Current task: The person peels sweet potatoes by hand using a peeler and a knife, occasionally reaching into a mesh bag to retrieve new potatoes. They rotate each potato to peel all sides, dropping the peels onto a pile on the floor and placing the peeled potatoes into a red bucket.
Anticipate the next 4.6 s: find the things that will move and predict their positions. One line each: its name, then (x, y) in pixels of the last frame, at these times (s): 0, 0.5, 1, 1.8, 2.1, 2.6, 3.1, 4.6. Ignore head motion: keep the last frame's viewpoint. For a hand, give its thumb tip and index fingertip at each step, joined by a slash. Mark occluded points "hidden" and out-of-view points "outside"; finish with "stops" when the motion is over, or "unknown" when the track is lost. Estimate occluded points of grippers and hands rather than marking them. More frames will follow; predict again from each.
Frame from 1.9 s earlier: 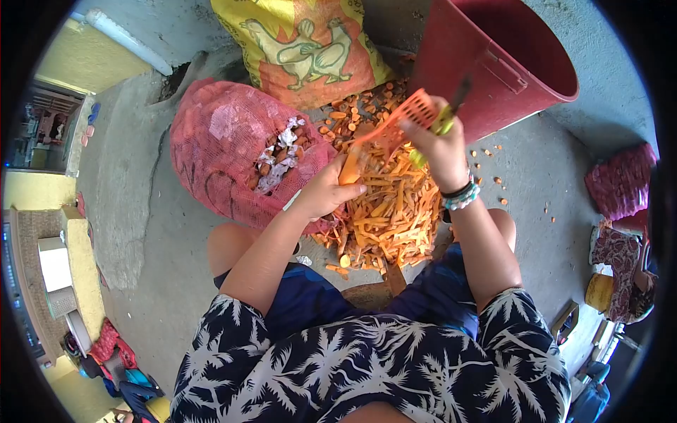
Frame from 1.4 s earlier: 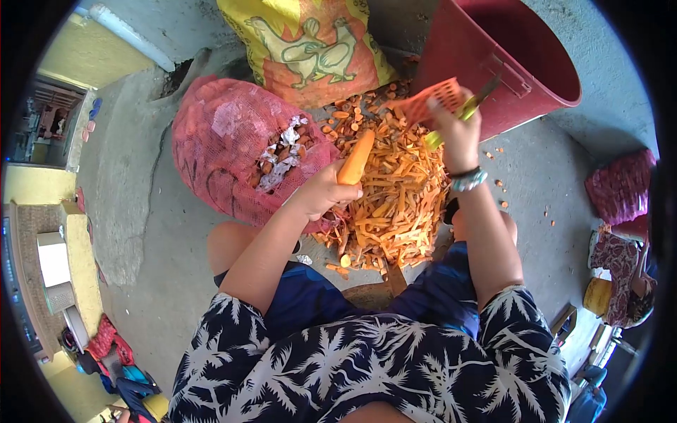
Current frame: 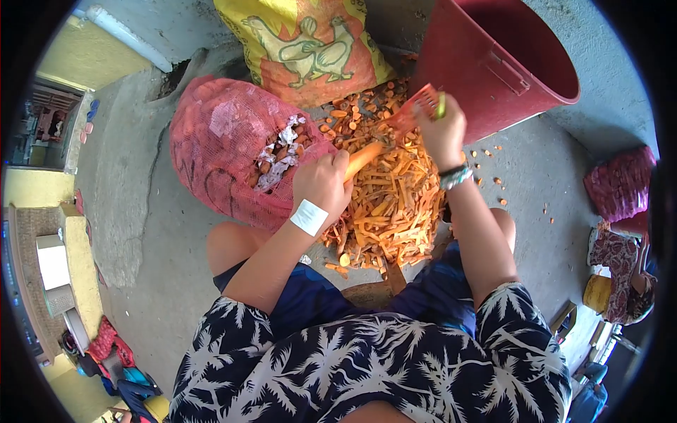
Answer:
orange plastic peeler: (413, 110) (429, 106) (432, 96) (464, 94) (450, 94) (424, 83) (418, 96) (416, 108)
knife with yellow-green handle: (441, 106) (466, 114) (469, 106) (500, 99) (482, 96) (454, 83) (448, 94) (444, 104)
slender tapered sweet potato: (360, 161) (356, 164) (357, 162) (344, 123) hidden hidden hidden hidden
left hand: (345, 179)/(341, 162) (361, 183)/(354, 180) (353, 155)/(375, 154) (348, 109)/(353, 123) outside (331, 188)/(324, 193) (296, 184)/(289, 178) (255, 169)/(238, 164)
right hand: (418, 106)/(430, 97) (435, 103)/(444, 99) (441, 90)/(448, 85) (479, 86)/(486, 84) (460, 85)/(467, 82) (428, 74)/(436, 70) (424, 88)/(430, 82) (419, 102)/(425, 94)

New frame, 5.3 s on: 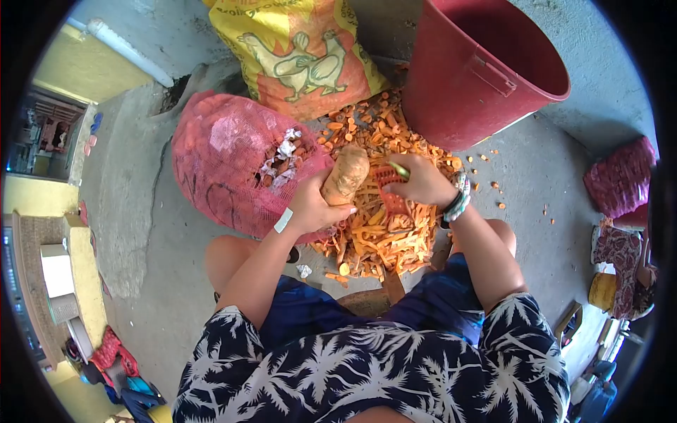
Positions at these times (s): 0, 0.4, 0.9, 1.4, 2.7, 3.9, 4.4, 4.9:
orange plastic peeler: (391, 195) (384, 187) (393, 192) (357, 208) (343, 193) (356, 151) (368, 141) (409, 100)
knife with yellow-green handle: (398, 168) (388, 162) (382, 172) (377, 180) (360, 182) (391, 139) (406, 131) (441, 103)
large thick sweet potato: (345, 178) (345, 159) (356, 181) (312, 148) (338, 158) (326, 161) (331, 159) (336, 164)
left hand: (353, 209)/(346, 174) (345, 186)/(342, 151) (359, 206)/(356, 171) (309, 147)/(305, 138) (350, 168)/(335, 142) (304, 144)/(329, 141) (315, 142)/(334, 143) (318, 145)/(342, 148)
right hand: (390, 187)/(385, 165) (386, 177)/(380, 159) (389, 180)/(393, 175) (353, 198)/(352, 187) (334, 193)/(334, 185) (362, 147)/(369, 130) (374, 138)/(383, 119) (411, 98)/(421, 93)

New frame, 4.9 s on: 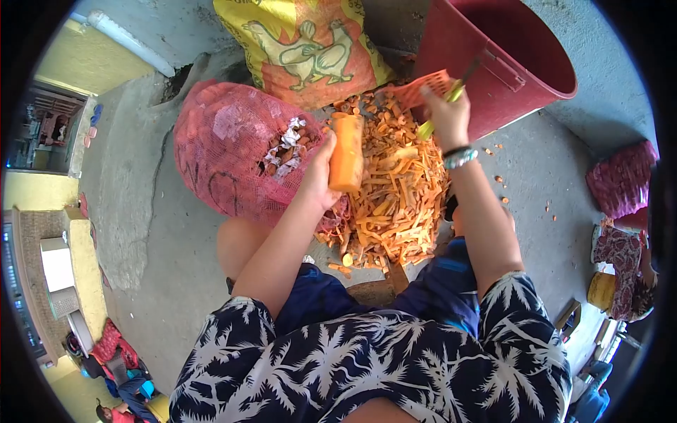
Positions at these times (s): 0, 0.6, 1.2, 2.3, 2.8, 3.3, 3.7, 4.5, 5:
orange plastic peeler: (420, 90) (433, 82) (432, 87) (394, 108) (391, 130) (392, 132) (425, 89) (406, 105) (419, 110)
knife with yellow-green handle: (453, 94) (466, 87) (465, 91) (422, 108) (426, 128) (426, 135) (454, 91) (438, 107) (451, 117)
large thick sweet potato: (346, 152) (360, 163) (364, 160) (360, 156) (353, 140) (344, 141) (364, 160) (360, 154) (345, 147)
left hand: (328, 132)/(352, 136) (340, 142)/(367, 151) (348, 140)/(372, 150) (343, 132)/(365, 142) (333, 126)/(357, 127) (328, 127)/(349, 128) (351, 139)/(374, 149) (331, 126)/(366, 144) (335, 132)/(352, 134)
right hand: (423, 88)/(432, 83) (439, 75)/(452, 71) (432, 82)/(446, 79) (386, 111)/(405, 93) (386, 133)/(407, 114) (386, 133)/(407, 118) (420, 87)/(437, 80) (399, 106)/(418, 92) (417, 108)/(433, 103)

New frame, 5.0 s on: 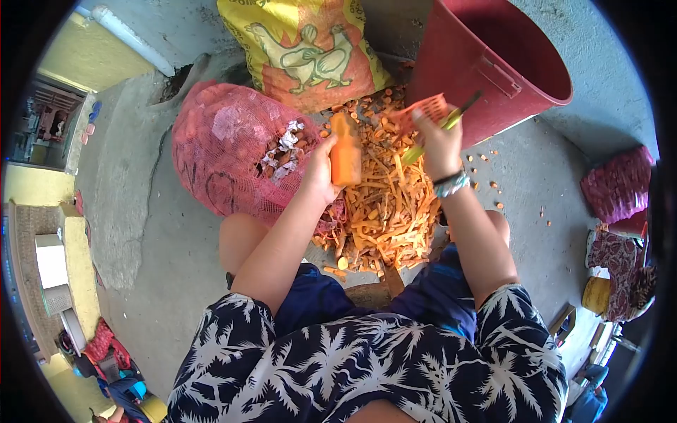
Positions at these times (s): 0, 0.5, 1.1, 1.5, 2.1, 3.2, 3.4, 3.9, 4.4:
orange plastic peeler: (418, 114) (390, 113) (385, 140) (418, 101) (386, 137) (434, 99) (397, 122) (401, 118) (428, 100)
knife with yellow-green handle: (449, 122) (419, 108) (418, 137) (451, 107) (418, 126) (470, 108) (429, 118) (433, 116) (456, 102)
large thick sweet potato: (345, 149) (361, 152) (347, 143) (351, 150) (365, 147) (364, 150) (368, 155) (373, 155) (369, 159)
left hand: (335, 134)/(352, 136) (342, 136)/(365, 143) (325, 130)/(352, 133) (332, 132)/(360, 138) (347, 134)/(373, 136) (369, 162)/(373, 143) (378, 181)/(378, 146) (380, 186)/(369, 159) (375, 191)/(365, 163)
right hand: (416, 112)/(431, 108) (389, 114)/(401, 97) (386, 139)/(402, 121) (421, 98)/(435, 94) (386, 136)/(398, 117) (445, 92)/(458, 92) (397, 124)/(404, 112) (401, 116)/(419, 103) (434, 94)/(449, 87)

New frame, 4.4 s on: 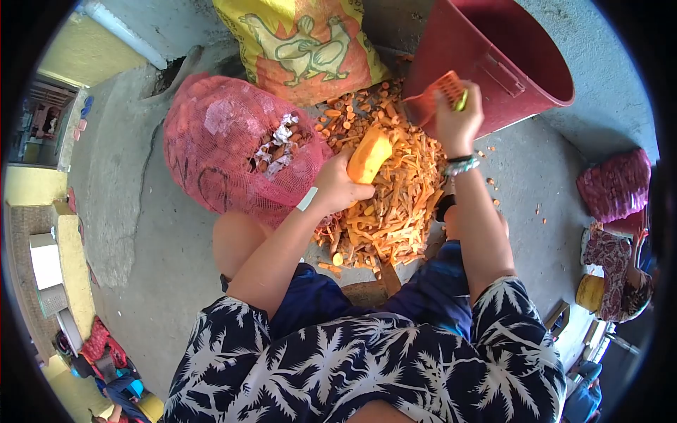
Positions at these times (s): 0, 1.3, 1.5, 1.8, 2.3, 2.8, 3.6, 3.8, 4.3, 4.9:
orange plastic peeler: (432, 97) (394, 104) (386, 102) (409, 79) (415, 81) (409, 101) (408, 102) (409, 96) (434, 86) (374, 117)
knife with yellow-green handle: (460, 100) (429, 106) (425, 107) (446, 87) (443, 82) (442, 104) (439, 110) (446, 102) (470, 95) (407, 111)
large thick sweet potato: (368, 157) (343, 132) (344, 132) (337, 135) (354, 149) (354, 155) (348, 151) (349, 151) (331, 144) (349, 147)
left hand: (374, 190)/(363, 161) (364, 154)/(352, 130) (361, 150)/(352, 128) (351, 159)/(349, 133) (365, 172)/(365, 152) (362, 184)/(360, 156) (354, 167)/(358, 140) (353, 170)/(358, 139) (327, 143)/(347, 132) (328, 127)/(351, 133)
right hand: (438, 91)/(453, 84) (406, 96)/(409, 96) (395, 95)/(401, 93) (422, 73)/(431, 74) (416, 76)/(427, 72) (415, 95)/(425, 93) (412, 96)/(420, 97) (418, 89)/(426, 90) (446, 80)/(453, 82) (377, 111)/(386, 95)

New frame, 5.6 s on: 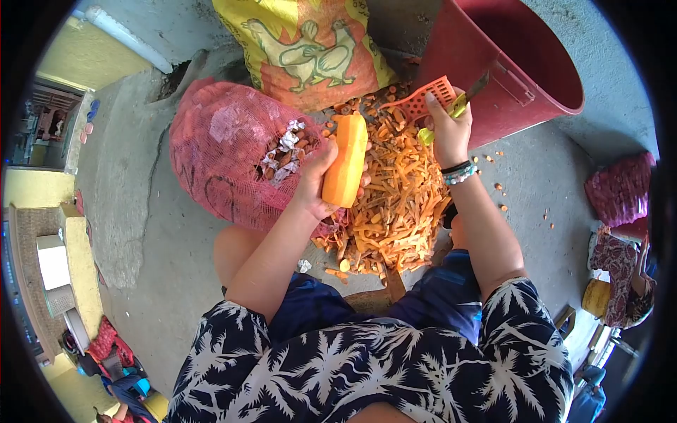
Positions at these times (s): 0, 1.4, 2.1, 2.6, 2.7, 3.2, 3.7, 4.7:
orange plastic peeler: (422, 102) (470, 101) (453, 96) (422, 98) (421, 99) (417, 109) (418, 104) (433, 123)
knife with yellow-green handle: (457, 106) (501, 122) (480, 115) (451, 109) (447, 109) (448, 114) (450, 113) (463, 131)
large thick sweet potato: (345, 160) (342, 196) hidden hidden hidden hidden hidden hidden
small unpeeled sweet potato: hidden hidden hidden hidden hidden hidden (287, 160) (341, 186)
left hand: (326, 142)/(363, 147) (351, 182)/(350, 186) (314, 213)/(304, 207) (301, 197)/(294, 195) (301, 192)/(294, 190) (307, 190)/(304, 192) (279, 164)/(282, 165) (322, 232)/(318, 222)
right hand: (433, 93)/(443, 89) (484, 99)/(490, 102) (466, 93)/(465, 96) (436, 93)/(437, 95) (435, 93)/(436, 96) (431, 102)/(434, 104) (433, 99)/(432, 101) (447, 114)/(447, 118)

